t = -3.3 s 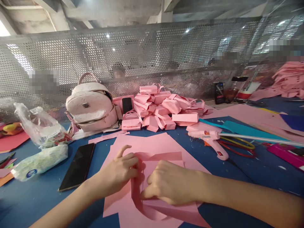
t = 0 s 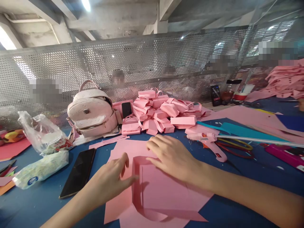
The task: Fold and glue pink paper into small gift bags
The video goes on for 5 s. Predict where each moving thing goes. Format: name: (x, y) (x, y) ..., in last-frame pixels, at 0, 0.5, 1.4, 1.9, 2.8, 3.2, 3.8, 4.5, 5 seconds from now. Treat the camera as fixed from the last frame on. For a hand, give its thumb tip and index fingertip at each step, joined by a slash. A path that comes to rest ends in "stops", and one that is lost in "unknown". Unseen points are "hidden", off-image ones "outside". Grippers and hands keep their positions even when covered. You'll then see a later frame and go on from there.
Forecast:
folded pink paper bag: (157, 190) (138, 208) (140, 202) (141, 208) (141, 210) (141, 209) (141, 205) (140, 200) (136, 198)
left hand: (133, 172)/(128, 169) (129, 168)/(133, 171) (153, 225)/(158, 211) outside/(156, 202) outside/(155, 201) outside/(154, 201) outside/(155, 201) outside/(157, 197) (158, 227)/(157, 207)
right hand: (148, 159)/(150, 152) (144, 168)/(145, 161) (154, 182)/(157, 192) (154, 183)/(155, 190) (155, 182)/(155, 192) (153, 183)/(155, 192) (156, 187)/(160, 195) (151, 183)/(148, 187) (151, 189)/(147, 192)

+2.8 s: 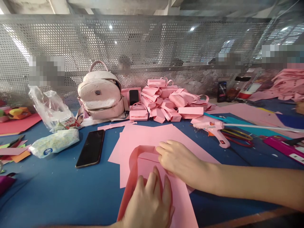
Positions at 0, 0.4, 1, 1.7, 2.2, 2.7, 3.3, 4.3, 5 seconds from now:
folded pink paper bag: (154, 181) (154, 180) (154, 177) (152, 173) (149, 172) (152, 170) (151, 174) stops
left hand: (174, 200)/(168, 174) (175, 200)/(167, 174) (172, 199)/(167, 175) (174, 199)/(167, 172) (169, 193)/(168, 179) (158, 179)/(167, 170) (169, 192)/(168, 169) (168, 192)/(168, 170) (171, 190)/(168, 170)
right hand: (167, 160)/(167, 167) (165, 161)/(167, 168) (167, 163)/(172, 170) (164, 160)/(161, 163) (163, 164)/(159, 167) (183, 125)/(181, 128) (178, 123)/(177, 119) (177, 123)/(177, 118) unknown

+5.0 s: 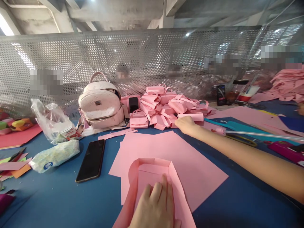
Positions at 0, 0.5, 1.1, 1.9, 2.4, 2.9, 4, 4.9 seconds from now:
left hand: (174, 206)/(171, 182) (172, 208)/(171, 183) (173, 207)/(171, 183) (173, 208)/(171, 182) (163, 195)/(170, 183) (167, 201)/(171, 182) (173, 201)/(169, 181) (164, 193)/(169, 181)

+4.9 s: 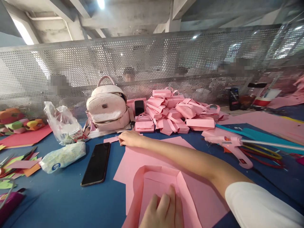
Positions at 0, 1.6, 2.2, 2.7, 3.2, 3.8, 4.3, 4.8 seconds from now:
folded pink paper bag: (159, 194) (164, 207) (175, 204) (180, 200) (165, 183) (165, 182) (164, 181) (167, 182)
left hand: (171, 206)/(177, 193) (151, 168)/(158, 157) (152, 164)/(154, 165) (153, 164)/(153, 166) (165, 195)/(163, 177) (168, 193)/(165, 176) (167, 190)/(166, 181) (162, 190)/(164, 181)
right hand: (119, 145)/(118, 140) (199, 204)/(198, 198) (177, 158)/(173, 162) (172, 174)/(171, 181) (172, 188)/(166, 181) (175, 187)/(166, 179) (171, 183)/(167, 177) (183, 182)/(170, 174)

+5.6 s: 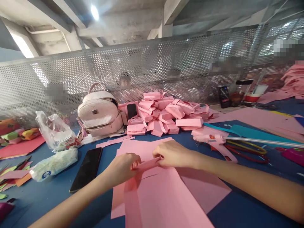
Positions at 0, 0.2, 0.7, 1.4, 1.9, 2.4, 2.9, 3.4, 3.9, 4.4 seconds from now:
folded pink paper bag: (159, 195) (150, 201) (159, 205) (162, 206) (162, 204) (162, 203) (161, 203) (159, 203) (158, 203) (162, 203)
left hand: (135, 167)/(139, 166) (134, 171)/(137, 177) (137, 172)/(140, 177) (137, 177)/(140, 179) (135, 176)/(139, 176) (135, 179)/(137, 180) (136, 175)/(140, 178) (137, 175)/(140, 178) (135, 177)/(138, 182) (137, 172)/(140, 178)
right hand: (162, 160)/(162, 163) (159, 171)/(162, 176) (164, 171)/(160, 173) (164, 174)/(160, 175) (162, 169)/(160, 173) (161, 169)/(159, 174) (158, 173)/(155, 177) (160, 176)/(157, 177) (162, 176)/(159, 179) (157, 171)/(154, 174)

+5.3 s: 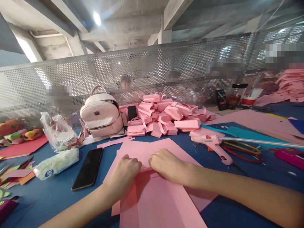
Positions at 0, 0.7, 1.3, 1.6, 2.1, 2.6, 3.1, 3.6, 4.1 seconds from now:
folded pink paper bag: (156, 196) (133, 160) (137, 167) (138, 167) (134, 145) (136, 136) (136, 136) (139, 130) (136, 133)
left hand: (130, 172)/(135, 175) (132, 141)/(135, 138) (141, 157)/(143, 144) (141, 165)/(146, 145) (119, 125)/(122, 123) (141, 149)/(135, 127) (135, 140)/(139, 140) (133, 137)/(136, 133) (132, 139)/(132, 138)
right hand: (161, 167)/(157, 172) (158, 147)/(155, 149) (154, 150)/(157, 156) (152, 150)/(154, 157) (155, 140)/(149, 136) (142, 150)/(141, 151) (144, 142)/(144, 142) (146, 139)/(147, 140) (144, 141)/(146, 142)

